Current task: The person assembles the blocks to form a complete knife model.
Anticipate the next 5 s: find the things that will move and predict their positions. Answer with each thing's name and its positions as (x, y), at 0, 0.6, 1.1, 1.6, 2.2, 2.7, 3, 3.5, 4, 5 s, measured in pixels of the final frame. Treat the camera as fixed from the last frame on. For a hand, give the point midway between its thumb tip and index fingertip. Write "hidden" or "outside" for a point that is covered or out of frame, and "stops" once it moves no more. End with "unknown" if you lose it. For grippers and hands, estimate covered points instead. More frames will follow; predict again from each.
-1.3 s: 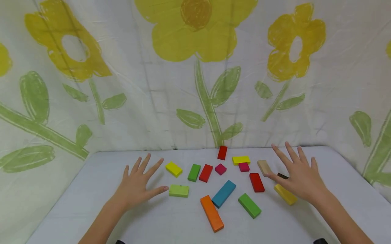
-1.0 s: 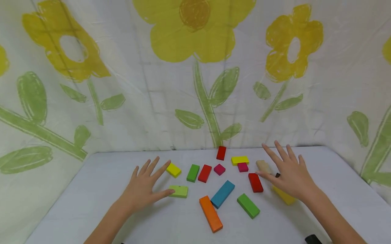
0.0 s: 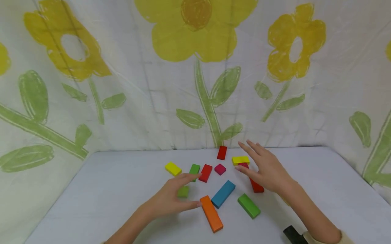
long orange block: (211, 213) (211, 213) (212, 214) (210, 214) (204, 215) (190, 210) (188, 203) (188, 195) (188, 191) (185, 187)
long blue block: (223, 194) (223, 194) (223, 194) (225, 196) (225, 197) (225, 196) (225, 195) (224, 193) (219, 189) (212, 186)
light lime-green block: (182, 192) (182, 192) (182, 192) (182, 192) (182, 192) (179, 187) (180, 184) (177, 178) (175, 176) (175, 174)
left hand: (199, 189) (205, 201) (207, 206) (207, 210) (200, 214) (185, 210) (183, 204) (184, 195) (183, 191) (180, 187)
right hand: (236, 156) (226, 170) (222, 184) (224, 190) (226, 196) (225, 195) (225, 194) (225, 193) (220, 189) (213, 186)

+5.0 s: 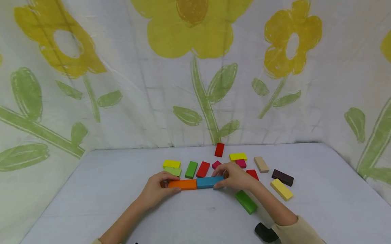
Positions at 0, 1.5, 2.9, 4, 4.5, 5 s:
light lime-green block: (172, 171) (172, 171) (172, 171) (173, 166) (176, 166) (178, 164)
right hand: (211, 182) (208, 176) (175, 172) (174, 167) stops

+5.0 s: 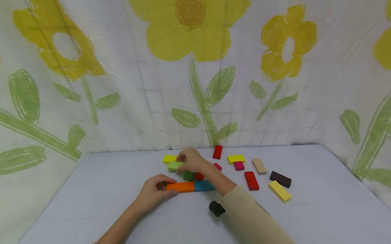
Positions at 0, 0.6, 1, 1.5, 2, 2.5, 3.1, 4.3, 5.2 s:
light lime-green block: (177, 167) (183, 161) (192, 162) (207, 163) (221, 168) (229, 170) (230, 176) (231, 183) (231, 184)
right hand: (173, 167) (180, 163) (188, 163) (203, 165) (217, 169) (225, 171) (227, 178) (226, 184) (226, 185)

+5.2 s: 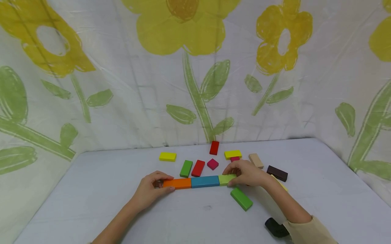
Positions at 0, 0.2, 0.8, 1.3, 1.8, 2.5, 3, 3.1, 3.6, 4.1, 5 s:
bright yellow block: (167, 157) (167, 157) (167, 157) (167, 157) (167, 157) (167, 157) (168, 156) (168, 156) (168, 156) (172, 155) (185, 156)
right hand: (223, 180) (223, 180) (222, 173) (205, 157) (182, 150) (169, 151) (166, 154) (165, 154) (165, 157) (168, 154) (182, 157)

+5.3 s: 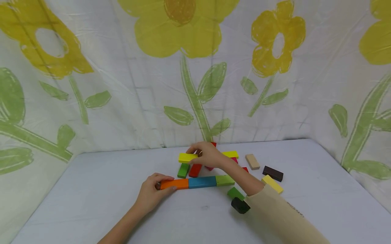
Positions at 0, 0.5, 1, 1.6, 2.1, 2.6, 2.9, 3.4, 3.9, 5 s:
bright yellow block: (188, 158) (199, 163) (212, 167) (227, 173) (232, 177) (234, 179) (235, 176) (240, 173) (243, 176) (243, 177)
red rectangular block: (245, 170) (245, 170) (245, 170) (245, 170) (245, 170) (245, 170) (242, 163) stops
right hand: (185, 159) (196, 164) (210, 168) (225, 174) (229, 178) (230, 180) (232, 178) (237, 174) (240, 175) (239, 178)

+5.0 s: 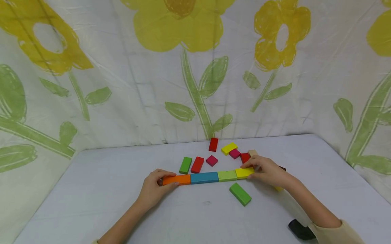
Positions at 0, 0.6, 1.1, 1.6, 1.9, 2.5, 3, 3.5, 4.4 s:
long green block: (240, 194) (240, 194) (240, 194) (240, 194) (240, 194) (240, 194) (240, 194) (241, 193) (248, 192)
right hand: (241, 174) (241, 175) (241, 175) (239, 175) (242, 173) (237, 180) (234, 192) (235, 194) (240, 192)

